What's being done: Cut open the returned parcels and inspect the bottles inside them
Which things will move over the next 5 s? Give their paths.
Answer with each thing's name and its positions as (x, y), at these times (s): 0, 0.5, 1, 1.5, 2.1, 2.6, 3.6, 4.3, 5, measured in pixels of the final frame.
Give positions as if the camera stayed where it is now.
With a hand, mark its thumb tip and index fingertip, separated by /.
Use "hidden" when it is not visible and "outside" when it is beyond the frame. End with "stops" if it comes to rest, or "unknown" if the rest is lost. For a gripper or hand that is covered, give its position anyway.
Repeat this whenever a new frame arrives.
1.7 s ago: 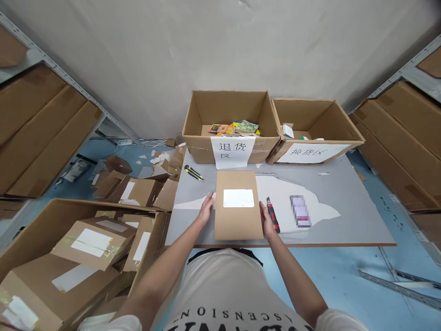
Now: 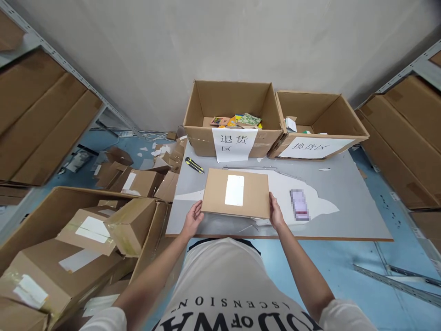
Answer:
left hand: (204, 213)/(202, 201) (211, 215)/(209, 204) (209, 206)/(208, 198) (207, 192)/(205, 187) (207, 190)/(203, 188) (198, 193)/(203, 194) (209, 214)/(207, 209) (206, 199)/(206, 195) (208, 189)/(207, 191)

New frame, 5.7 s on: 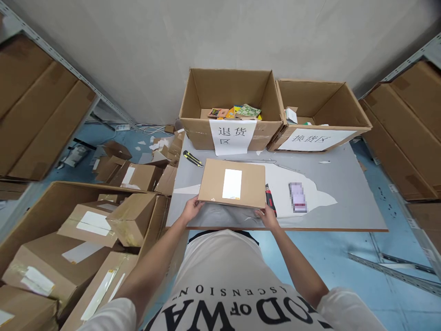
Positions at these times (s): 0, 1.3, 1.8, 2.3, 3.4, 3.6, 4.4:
left hand: (207, 204)/(206, 200) (206, 190)/(204, 184) (203, 190)/(201, 184) (208, 208)/(209, 204) (208, 181)/(209, 179) (203, 185)/(207, 184) (202, 193)/(203, 188)
right hand: (257, 211)/(257, 198) (263, 186)/(262, 192) (267, 186)/(264, 188) (257, 210)/(258, 199) (261, 178)/(259, 183) (267, 185)/(263, 184) (265, 194)/(262, 195)

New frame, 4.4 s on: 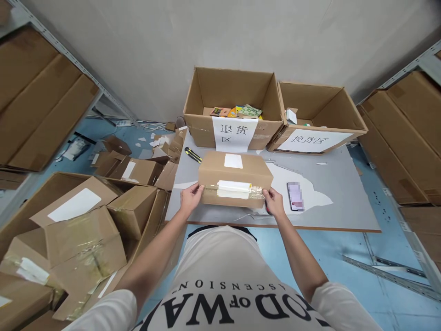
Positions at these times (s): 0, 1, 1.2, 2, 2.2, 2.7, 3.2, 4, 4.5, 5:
red and black utility knife: (270, 201) (270, 201) (269, 196) (241, 182) (227, 175) (205, 173) (203, 176) (234, 181) (272, 185) (280, 187)
left hand: (203, 187)/(203, 183) (208, 182)/(201, 178) (209, 184)/(200, 176) (223, 198)/(223, 188) (227, 203)/(224, 188) (228, 206)/(223, 188) (229, 208)/(224, 188) (230, 209)/(224, 189) (229, 205)/(224, 189) (228, 204)/(224, 189)
right hand: (264, 190)/(261, 191) (269, 183)/(266, 185) (267, 201)/(271, 197) unknown

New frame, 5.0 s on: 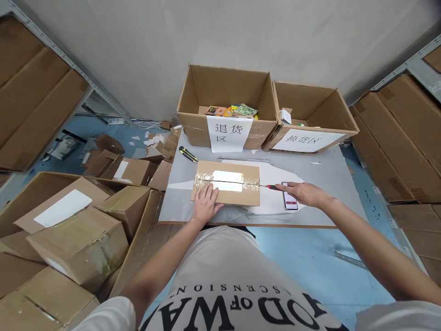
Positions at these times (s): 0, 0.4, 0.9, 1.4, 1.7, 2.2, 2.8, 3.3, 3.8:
red and black utility knife: (272, 188) (275, 190) (269, 194) (271, 192) (271, 193) (274, 195) (275, 217) (277, 210) (263, 207)
left hand: (223, 204)/(218, 189) (224, 205)/(218, 188) (230, 203)/(223, 180) unknown

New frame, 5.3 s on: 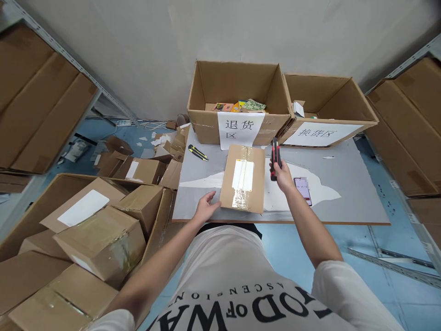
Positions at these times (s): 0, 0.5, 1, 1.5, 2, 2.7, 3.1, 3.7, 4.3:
red and black utility knife: (275, 159) (272, 217) (276, 208) (280, 160) (272, 158) (282, 188) (283, 186) (283, 189) (284, 190)
left hand: (222, 201)/(217, 192) (233, 142)/(232, 139) (225, 147)/(226, 149) (205, 181)/(206, 180) (206, 188)/(204, 187) (241, 195)/(232, 169) stops
right hand: (273, 163)/(274, 161) (274, 218)/(274, 208) (279, 208)/(276, 204) (278, 159)/(278, 159) (270, 157)/(271, 156) (283, 191)/(281, 183) (285, 190)/(285, 181) (284, 193)/(283, 184) (288, 195)/(284, 185)

